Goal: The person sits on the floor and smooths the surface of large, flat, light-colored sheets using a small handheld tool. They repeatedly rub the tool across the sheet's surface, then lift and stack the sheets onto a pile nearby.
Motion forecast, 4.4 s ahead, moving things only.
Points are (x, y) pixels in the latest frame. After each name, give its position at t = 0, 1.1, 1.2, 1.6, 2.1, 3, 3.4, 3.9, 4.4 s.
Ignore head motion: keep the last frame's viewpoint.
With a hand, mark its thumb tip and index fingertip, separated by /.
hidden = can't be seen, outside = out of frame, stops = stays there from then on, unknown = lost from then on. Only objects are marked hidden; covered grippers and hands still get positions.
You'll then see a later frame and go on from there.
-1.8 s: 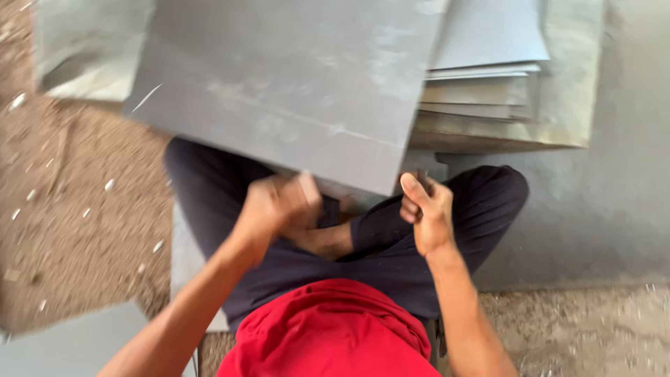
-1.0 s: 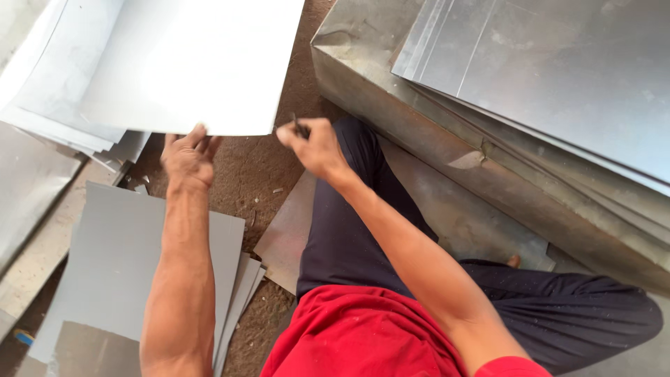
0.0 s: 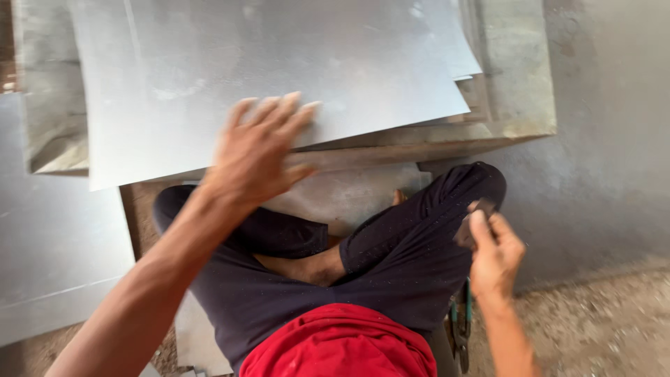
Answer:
small dark metal scribing tool: (474, 222) (416, 127) (410, 117) (433, 194) (440, 199) (452, 207) (400, 125) (464, 219) (381, 127)
large grey metal sheet: (267, 73) (257, 116) (262, 115) (267, 114) (284, 118) (251, 120) (244, 119) (280, 130) (271, 138)
left hand: (317, 162)/(321, 105) (312, 185)/(352, 150) (311, 185)/(351, 151) (320, 179)/(363, 139) (342, 190)/(377, 136) (276, 182)/(329, 146) (307, 174)/(340, 141) (238, 194)/(286, 160) (290, 198)/(326, 167)
right hand: (474, 212)/(471, 202) (409, 144)/(413, 140) (416, 131)/(416, 138) (431, 211)/(430, 208) (427, 164)/(432, 161) (436, 191)/(442, 181) (413, 133)/(406, 131) (469, 213)/(458, 201) (395, 132)/(390, 129)

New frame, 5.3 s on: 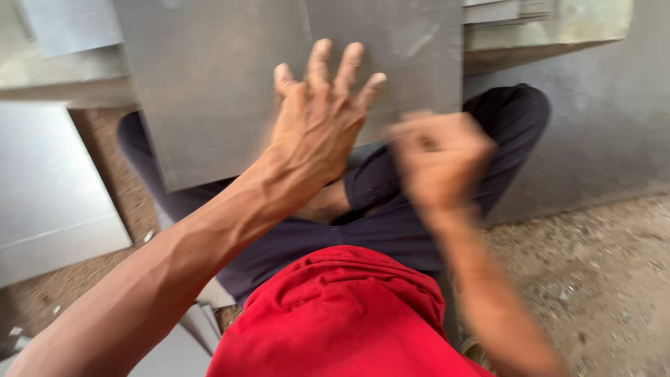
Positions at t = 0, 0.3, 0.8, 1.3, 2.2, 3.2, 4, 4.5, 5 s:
small dark metal scribing tool: (476, 93) (505, 109) (439, 132) (419, 91) (370, 49) (451, 155) (432, 124) (419, 103) (454, 116)
large grey metal sheet: (293, 73) (278, 67) (281, 68) (201, 70) (180, 76) (147, 29) (198, 18) (219, 39) (227, 40)
left hand: (326, 135)/(372, 70) (323, 134)/(368, 72) (329, 124)/(386, 78) (257, 141)/(328, 105) (234, 147)/(310, 103) (254, 116)/(312, 74) (272, 129)/(336, 87) (296, 105)/(358, 68) (316, 128)/(359, 72)
right hand: (396, 128)/(398, 123) (493, 95)/(490, 95) (415, 132)/(422, 117) (435, 111)/(438, 99) (386, 64)/(370, 63) (450, 137)/(454, 121) (414, 56)/(405, 48) (429, 115)/(435, 104) (447, 96)/(450, 91)

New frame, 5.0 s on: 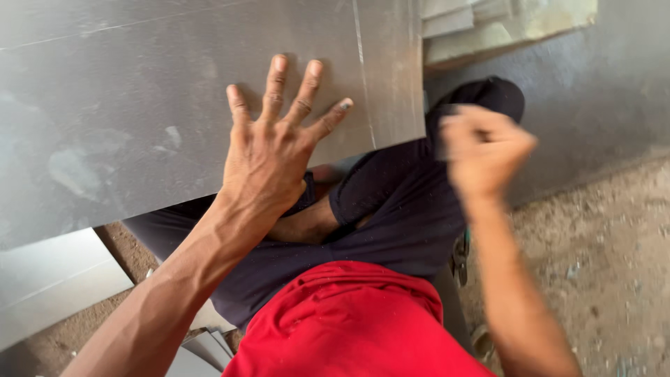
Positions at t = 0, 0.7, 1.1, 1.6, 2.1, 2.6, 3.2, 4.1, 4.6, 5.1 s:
small dark metal scribing tool: (444, 134) (394, 145) (371, 86) (381, 89) (366, 66) (477, 171) (344, 89) (390, 115) (458, 134) (411, 114)
large grey metal sheet: (209, 94) (205, 95) (177, 95) (168, 82) (161, 82) (213, 79) (214, 86) (228, 90) (219, 94) (232, 103)
left hand: (309, 161)/(342, 103) (278, 162)/(329, 115) (264, 161)/(304, 115) (273, 158)/(310, 111) (270, 158)/(305, 104) (190, 208)/(255, 154) (260, 178)/(298, 123) (285, 159)/(319, 88) (286, 160)/(321, 93) (278, 164)/(314, 94)
right hand: (434, 115)/(437, 109) (386, 155)/(393, 147) (378, 105)/(379, 102) (397, 100)/(397, 95) (385, 91)/(365, 78) (482, 149)/(465, 141) (364, 101)/(353, 99) (391, 117)/(396, 107) (466, 122)/(459, 115) (352, 155)/(360, 153)

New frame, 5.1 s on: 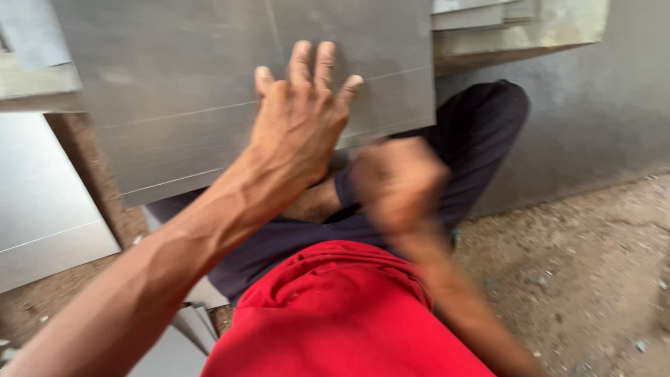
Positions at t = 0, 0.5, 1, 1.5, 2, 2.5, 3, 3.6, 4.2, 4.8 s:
small dark metal scribing tool: (439, 105) (396, 80) (392, 128) (389, 175) (51, 242) (289, 200) (404, 192) (400, 89) (403, 105) (405, 119)
large grey metal sheet: (256, 79) (176, 78) (84, 95) (121, 111) outside (6, 249) stops
large grey metal sheet: (33, 34) (33, 34) (33, 34) (33, 34) (33, 34) (33, 34) outside (155, 65) (172, 71) (190, 79)
left hand: (306, 140)/(350, 74) (238, 139)/(302, 98) (232, 140)/(288, 98) (197, 162)/(210, 179) outside (84, 100)/(46, 62) (278, 95)/(314, 43) (255, 157)/(301, 113) (265, 147)/(305, 106) (277, 135)/(320, 83)
right hand: (383, 136)/(391, 135) (405, 96)/(404, 87) (367, 198)/(366, 199) (349, 169)/(368, 177) (12, 265)/(63, 261) (271, 207)/(268, 204) (397, 191)/(382, 185) (403, 99)/(409, 79) (380, 110)/(371, 94) (407, 134)/(412, 126)

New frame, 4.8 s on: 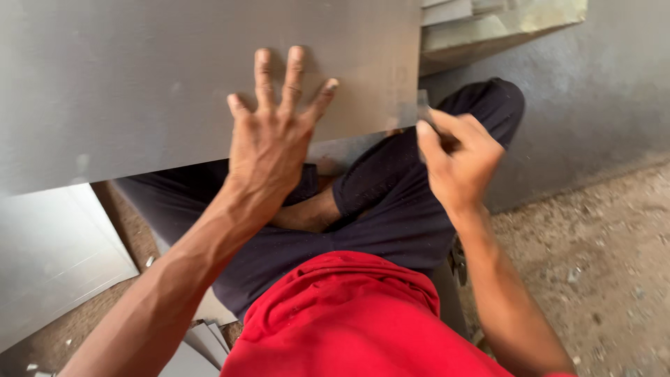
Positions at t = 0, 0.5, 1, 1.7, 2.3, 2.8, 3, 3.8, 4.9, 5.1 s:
small dark metal scribing tool: (424, 113) (481, 126) (438, 144) (384, 69) (401, 84) (416, 97) (378, 62) (397, 184) (441, 152) (347, 176)
large grey metal sheet: (209, 79) (230, 70) (228, 71) (184, 83) (200, 79) (240, 93) (237, 93) (254, 81) (257, 79) (241, 84)
left hand: (294, 133)/(337, 79) (300, 131)/(346, 83) (304, 135)/(349, 82) (271, 133)/(310, 92) (248, 145)/(295, 119) (274, 165)/(322, 106) (274, 149)/(325, 98) (310, 153)/(353, 89) (335, 145)/(390, 95) (330, 136)/(381, 82)
right hand: (427, 128)/(431, 120) (463, 107)/(465, 102) (402, 137)/(409, 131) (396, 82)/(386, 76) (372, 204)/(363, 199) (427, 112)/(429, 100) (397, 66)/(391, 60) (400, 193)/(399, 194) (440, 157)/(446, 144) (357, 165)/(365, 159)

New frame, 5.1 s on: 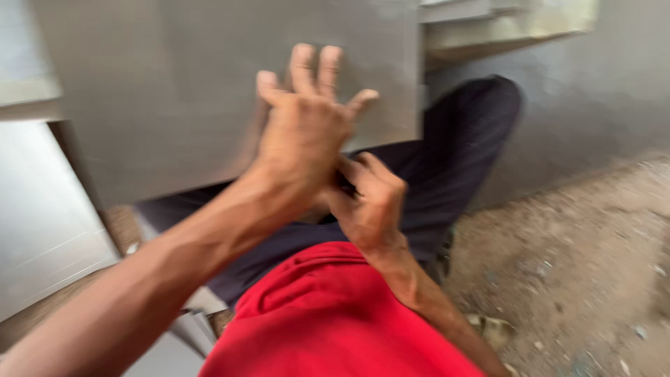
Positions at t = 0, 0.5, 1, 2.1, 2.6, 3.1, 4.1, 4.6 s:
small dark metal scribing tool: (343, 176) (387, 75) hidden (475, 157) hidden hidden (487, 145) (351, 143)
large grey metal sheet: (241, 84) (205, 77) (165, 71) (210, 54) (195, 58) (216, 57) (243, 53) (231, 57)
left hand: (324, 137)/(374, 86) (268, 149)/(332, 111) (249, 134)/(311, 93) (250, 145)/(304, 118) (275, 135)/(319, 91) (294, 144)/(339, 95) (319, 111)/(367, 68) (316, 124)/(359, 67)
right hand: (353, 165)/(361, 160) (400, 83)/(397, 77) (374, 94)/(359, 80) (471, 150)/(477, 135) (410, 73)/(401, 67) (377, 176)/(377, 175) (490, 135)/(482, 126) (384, 137)/(388, 128)

